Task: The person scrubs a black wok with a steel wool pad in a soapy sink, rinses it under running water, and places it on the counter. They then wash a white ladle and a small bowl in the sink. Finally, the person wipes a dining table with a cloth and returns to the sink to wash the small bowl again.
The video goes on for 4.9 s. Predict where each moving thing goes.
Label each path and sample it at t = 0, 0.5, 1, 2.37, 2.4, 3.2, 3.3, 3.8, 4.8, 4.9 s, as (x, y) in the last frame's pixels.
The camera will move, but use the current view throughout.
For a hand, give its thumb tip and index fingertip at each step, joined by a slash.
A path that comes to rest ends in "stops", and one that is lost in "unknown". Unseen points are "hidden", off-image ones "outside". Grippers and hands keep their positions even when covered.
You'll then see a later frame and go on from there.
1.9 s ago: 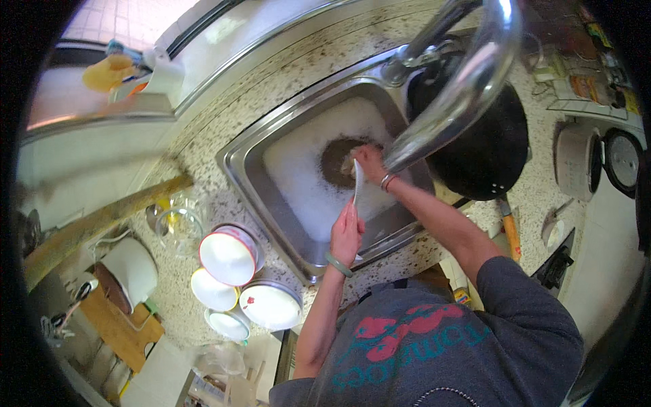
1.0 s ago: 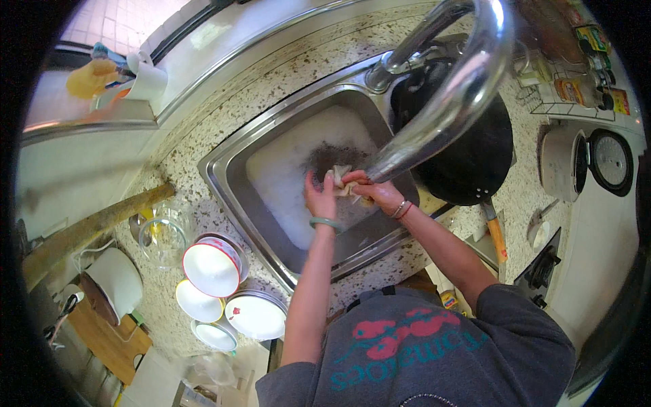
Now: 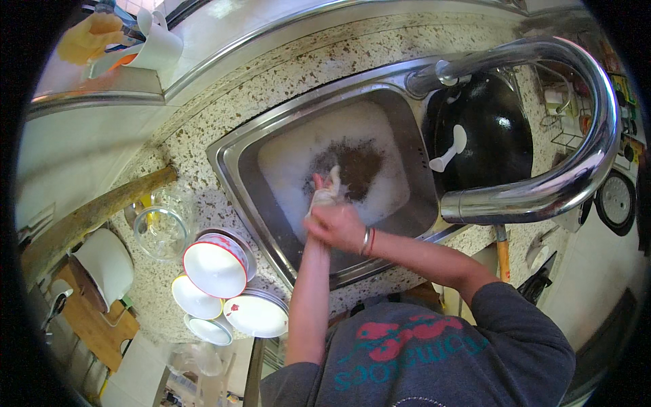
white and yellow dishcloth: (328, 193) (343, 207) hidden hidden hidden hidden hidden hidden hidden hidden
steel wool pad: hidden hidden hidden (343, 170) (343, 169) (332, 173) (360, 161) (325, 176) (325, 152) (314, 157)
small metal spoon: hidden hidden hidden (322, 201) (323, 202) (319, 209) (326, 206) (323, 213) (314, 210) (312, 217)
left hand: (320, 180)/(329, 182) (333, 203)/(324, 192) (339, 200)/(332, 182) (322, 190)/(327, 192) (320, 190)/(326, 192) (314, 191)/(320, 185) (318, 192)/(322, 185) (315, 188)/(317, 182) (310, 197)/(277, 177) (307, 201)/(278, 178)
right hand: (313, 218)/(321, 215) (355, 206)/(350, 195) (369, 197)/(369, 186) (354, 171)/(352, 157) (353, 171)/(350, 156) (339, 174)/(339, 169) (353, 172)/(357, 163) (339, 164)/(341, 158) (326, 148)/(339, 135) (315, 152)/(325, 143)

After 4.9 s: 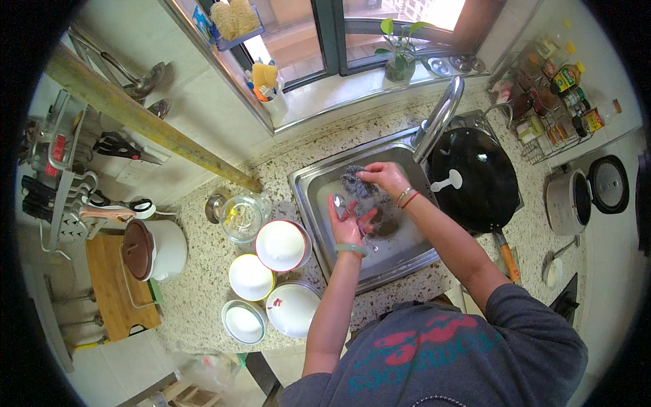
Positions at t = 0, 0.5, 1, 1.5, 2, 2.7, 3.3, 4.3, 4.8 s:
steel wool pad: (357, 182) (360, 187) (385, 205) (328, 114) (229, 23) hidden hidden hidden hidden
small metal spoon: (354, 223) (354, 220) (349, 226) (349, 188) (359, 165) (358, 205) (362, 217) hidden hidden
left hand: (352, 208)/(333, 196) (342, 193)/(343, 196) (350, 209)/(348, 209) (354, 178)/(335, 161) (362, 158)/(341, 143) (352, 197)/(357, 193) (355, 225)/(360, 228) (358, 219)/(349, 210) (372, 240)/(371, 226)
right hand: (358, 176)/(363, 175) (363, 177)/(372, 172) (385, 199)/(393, 195) (346, 110)/(346, 105) (241, 20)/outside (348, 163)/(358, 170) (371, 232)/(371, 239) (427, 214)/(419, 219) (455, 207)/(438, 205)

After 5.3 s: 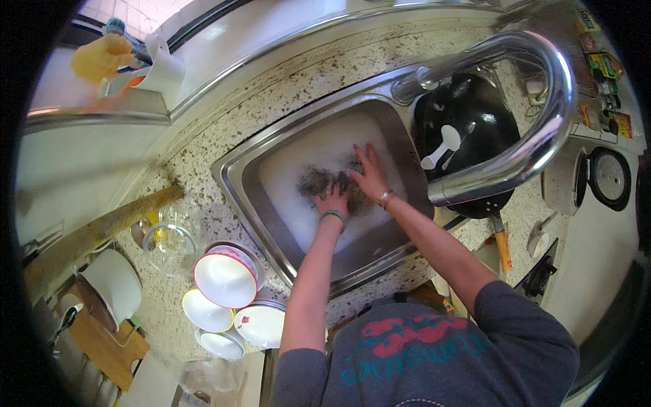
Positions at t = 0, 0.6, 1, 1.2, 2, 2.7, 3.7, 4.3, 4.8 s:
white and yellow dishcloth: hidden (338, 200) (338, 194) (330, 205) (326, 192) (334, 200) (327, 215) (325, 195) (324, 215)
left hand: (343, 209)/(344, 190) (328, 195)/(318, 185) (328, 198)/(329, 197) (331, 195)/(344, 191) (306, 199)/(316, 194) (320, 193)/(335, 192) (316, 200)/(327, 202) (303, 200)/(306, 199) (316, 194)/(328, 200)
right hand: (353, 174)/(355, 151) (343, 192)/(342, 191) (358, 192)/(362, 189) (330, 226)/(334, 220) (349, 187)/(346, 181) (312, 225)/(325, 227) (310, 258)/(315, 248) (345, 187)/(345, 184) (307, 259)/(317, 251)

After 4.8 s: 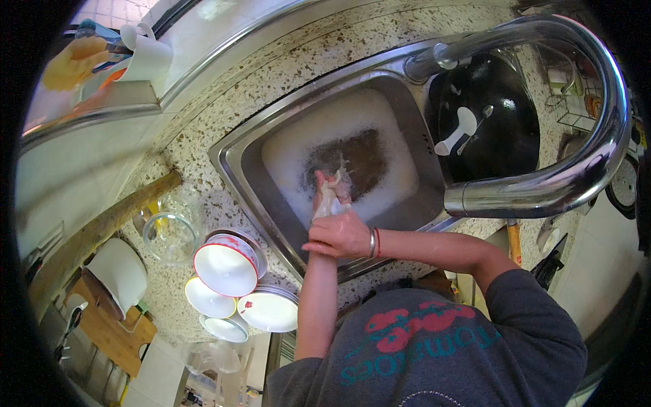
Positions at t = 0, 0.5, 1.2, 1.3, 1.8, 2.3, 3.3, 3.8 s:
white and yellow dishcloth: (329, 199) (338, 173) (360, 206) (365, 209) (364, 207) (351, 182) (357, 199) (368, 204)
left hand: (321, 176)/(334, 182) (312, 183)/(321, 180) (337, 196)/(367, 196) (343, 196)/(378, 195) (395, 220)/(392, 227) (372, 199)/(366, 195) (354, 204)/(345, 203) (358, 191)/(355, 194)
right hand: (310, 247)/(321, 238) (355, 161)/(356, 159) (360, 187)/(351, 169) (371, 176)/(349, 169) (346, 207)/(327, 190) (335, 166)/(339, 180) (363, 200)/(367, 193) (362, 228)/(371, 229)

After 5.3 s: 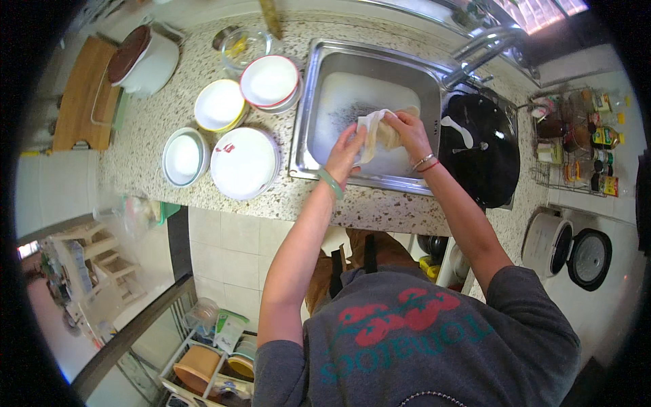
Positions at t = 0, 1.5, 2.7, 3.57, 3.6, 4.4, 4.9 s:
white and yellow dishcloth: (380, 132) (120, 273) (74, 253) (68, 273) (70, 271) (77, 274) (80, 289)
left hand: (362, 129)/(356, 130) (125, 294)/(127, 283) (77, 265)/(77, 257) (72, 283)/(72, 283) (73, 282)/(73, 283) (79, 275)/(79, 279) (82, 292)/(82, 296)
right hand: (385, 116)/(381, 122) (103, 250)/(106, 251) (67, 244)/(69, 243) (66, 262)/(65, 262) (67, 262)/(66, 262) (78, 274)/(77, 277) (81, 291)/(80, 293)

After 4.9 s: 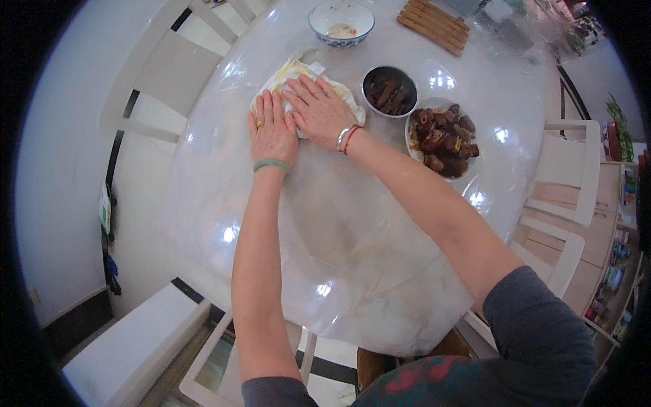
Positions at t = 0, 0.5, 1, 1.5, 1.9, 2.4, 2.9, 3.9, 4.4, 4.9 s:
white and yellow dishcloth: (305, 97) (366, 270) (219, 188) (390, 289) (346, 139) (433, 227) (485, 136) (480, 128) (418, 52) (401, 40)
white plate of braised meat: (442, 138) (442, 138) (442, 138) (442, 138) (442, 138) (442, 138) (437, 140) (404, 182) stops
blue and white bowl: (341, 23) (341, 23) (341, 23) (341, 23) (341, 23) (341, 23) (341, 23) (341, 23) (337, 24) (320, 54)
left hand: (288, 121)/(272, 99) (357, 294)/(338, 269) (213, 215)/(192, 203) (384, 314)/(365, 292) (331, 169)/(318, 139) (424, 257)/(418, 226) (403, 169)/(387, 156) (357, 188)/(357, 171) (314, 29)/(295, 36) (294, 73)/(286, 66)
right hand: (294, 123)/(285, 99) (367, 294)/(349, 271) (216, 211)/(199, 193) (388, 310)/(373, 287) (338, 164)/(330, 136) (429, 251)/(425, 225) (476, 140)/(479, 119) (454, 125)/(454, 104) (380, 56)/(371, 39) (366, 46)/(359, 29)

